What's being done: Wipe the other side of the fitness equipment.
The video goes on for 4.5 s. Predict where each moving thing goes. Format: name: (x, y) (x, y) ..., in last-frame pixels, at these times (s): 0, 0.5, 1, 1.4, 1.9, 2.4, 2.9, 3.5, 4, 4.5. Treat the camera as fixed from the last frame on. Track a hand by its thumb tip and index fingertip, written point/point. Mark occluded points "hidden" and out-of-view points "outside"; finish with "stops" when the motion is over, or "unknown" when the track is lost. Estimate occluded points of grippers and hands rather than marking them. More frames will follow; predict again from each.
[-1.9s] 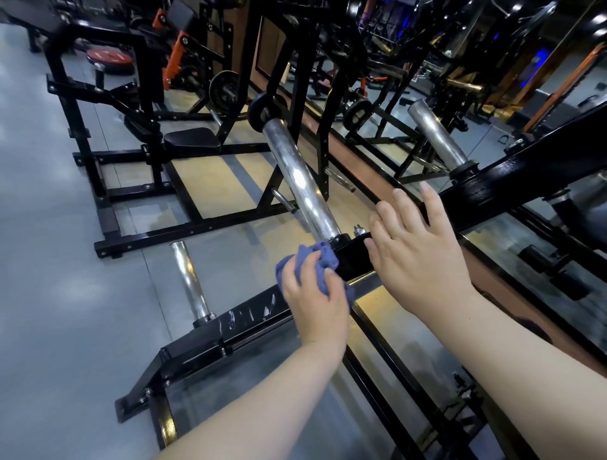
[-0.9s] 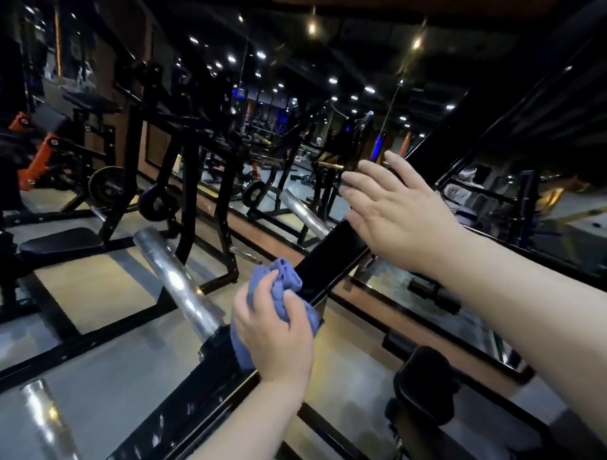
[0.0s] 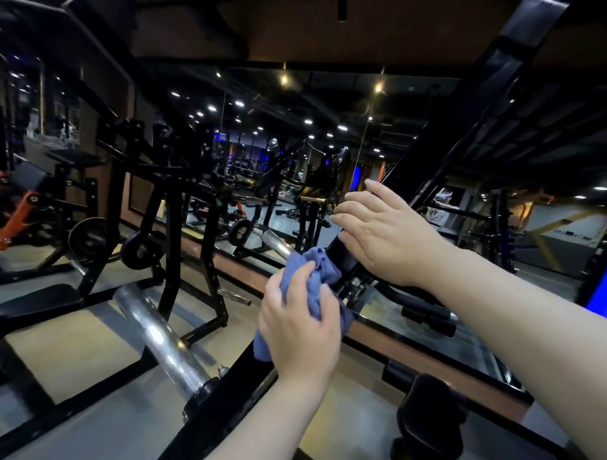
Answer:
blue cleaning cloth: (309, 290) (335, 245) (367, 203) (394, 178) (419, 157) (439, 134) (355, 241) (286, 309) (222, 387) (189, 433)
left hand: (322, 289)/(312, 269) (345, 240)/(340, 224) (380, 198)/(372, 182) (408, 182)/(400, 158) (432, 164)/(427, 142) (460, 138)/(449, 123) (371, 242)/(365, 222) (291, 305)/(280, 284) (224, 380)/(213, 357) (193, 423)/(183, 403)
right hand: (344, 232)/(342, 217) (362, 206)/(357, 190) (391, 168)/(389, 151) (417, 136)/(409, 101) (453, 107)/(452, 63) (485, 81)/(453, 56) (406, 178)/(396, 143) (349, 242)/(343, 208) (294, 307)/(293, 270) (246, 364)/(249, 328)

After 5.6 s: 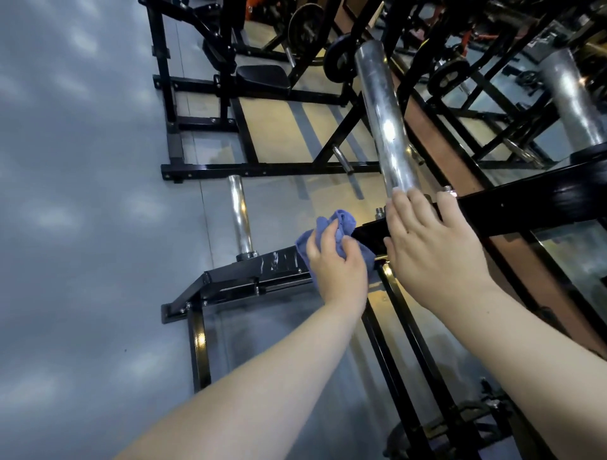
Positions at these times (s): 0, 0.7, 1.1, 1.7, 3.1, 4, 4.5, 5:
blue cleaning cloth: (338, 241) (347, 252) (333, 256) (306, 258) (251, 264) (273, 261) (252, 261) (229, 267)
left hand: (341, 239)/(338, 220) (357, 251)/(352, 227) (344, 257)/(338, 234) (316, 258)/(312, 238) (249, 261)/(247, 252) (278, 262)/(278, 247) (256, 262)/(258, 251) (226, 264)/(230, 258)
right hand: (390, 227)/(397, 189) (382, 228)/(393, 193) (355, 244)/(370, 209) (331, 246)/(336, 216) (302, 251)/(313, 245) (303, 256)/(313, 248) (280, 259)/(288, 249) (270, 265)/(272, 247)

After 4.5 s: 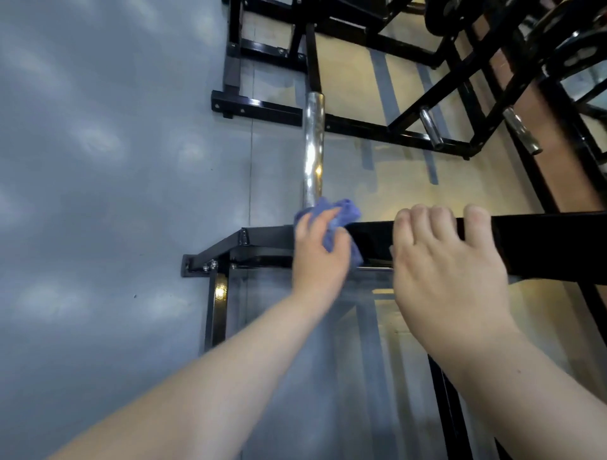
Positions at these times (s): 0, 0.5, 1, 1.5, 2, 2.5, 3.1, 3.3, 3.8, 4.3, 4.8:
blue cleaning cloth: (328, 228) (283, 228) (395, 243) outside outside hidden hidden hidden hidden outside hidden
left hand: (336, 231)/(340, 213) (280, 223)/(287, 215) (404, 241)/(403, 207) outside outside unknown
right hand: (414, 237)/(422, 220) (376, 242)/(381, 211) (516, 249)/(503, 207) outside unknown

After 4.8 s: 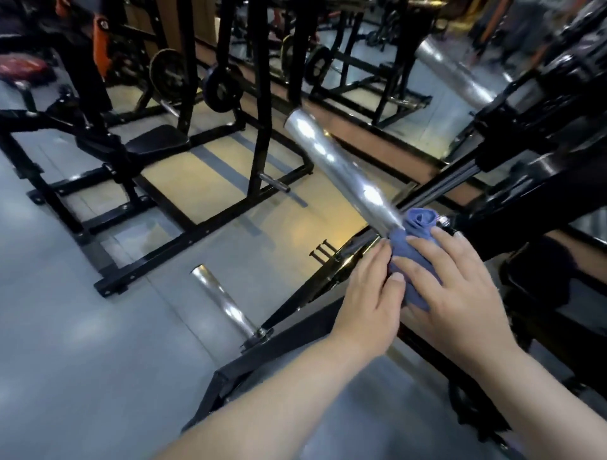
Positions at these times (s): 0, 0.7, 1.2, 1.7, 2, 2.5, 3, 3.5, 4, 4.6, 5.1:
blue cleaning cloth: (413, 253) (482, 210) (527, 190) (551, 162) (529, 176) (537, 173) (539, 166) (536, 160) (516, 179) (549, 168) (564, 153)
left hand: (391, 273)/(389, 241) (479, 203)/(490, 176) (533, 160)/(565, 147) (573, 129)/outside (543, 159)/(580, 140) (549, 153)/(578, 147) (570, 144)/(585, 139) (566, 140)/(585, 132) (541, 160)/(555, 155) (554, 150)/(564, 152) (570, 138)/(584, 149)
right hand: (409, 277)/(410, 255) (435, 244)/(498, 160) outside outside outside outside outside (606, 170)/outside (601, 175)/outside (601, 181)/outside (597, 182)/outside

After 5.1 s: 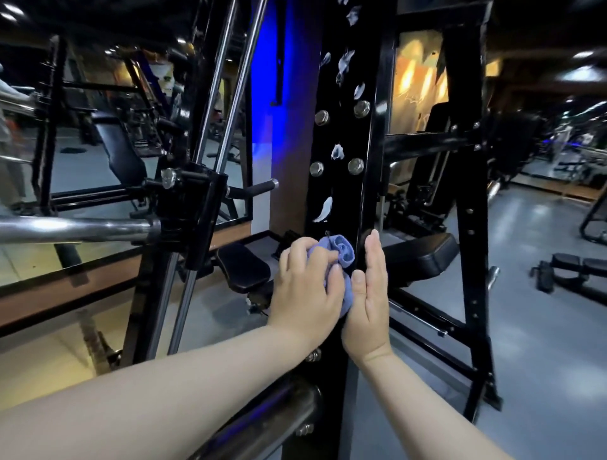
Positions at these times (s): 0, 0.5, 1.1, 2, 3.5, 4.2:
blue cleaning cloth: (336, 271) (327, 268) (321, 282) (331, 239) (332, 228) (326, 252)
left hand: (334, 265)/(334, 261) (321, 254)/(321, 250) (325, 287)/(321, 263) (323, 244)/(330, 231) (326, 231)/(332, 218) (322, 260)/(335, 247)
right hand: (359, 271)/(371, 237) (360, 268)/(372, 236) (357, 277)/(370, 244) (361, 270)/(373, 240) (355, 280)/(368, 249) (348, 279)/(374, 251)

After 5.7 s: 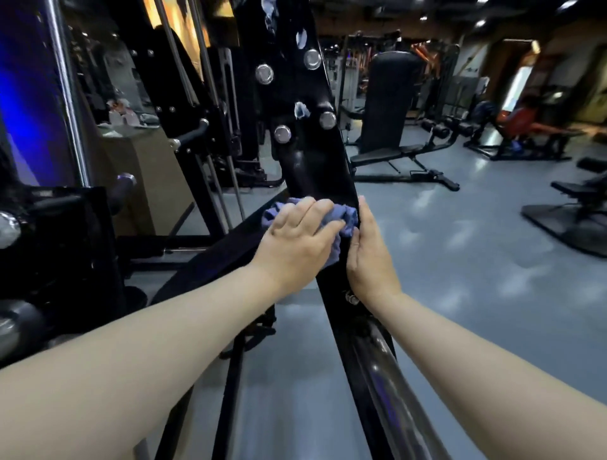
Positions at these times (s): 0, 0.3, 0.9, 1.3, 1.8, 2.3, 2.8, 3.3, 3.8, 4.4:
blue cleaning cloth: (322, 226) (304, 176) (324, 157) (318, 145) (316, 129) (313, 116) (313, 126) (310, 115) (304, 90) (308, 83)
left hand: (325, 231)/(332, 219) (313, 191)/(316, 170) (342, 172)/(344, 143) (316, 155)/(314, 136) (322, 158)/(315, 124) (326, 141)/(322, 115) (318, 140)/(312, 136) (316, 129)/(310, 123) (306, 122)/(308, 90) (310, 109)/(312, 85)
right hand: (352, 230)/(358, 198) (352, 232)/(360, 201) (287, 232)/(349, 167) (304, 192)/(334, 143) (333, 177)/(361, 150) (331, 160)/(358, 139) (340, 174)/(349, 137) (334, 165)/(349, 135) (311, 121)/(328, 79) (295, 134)/(335, 83)

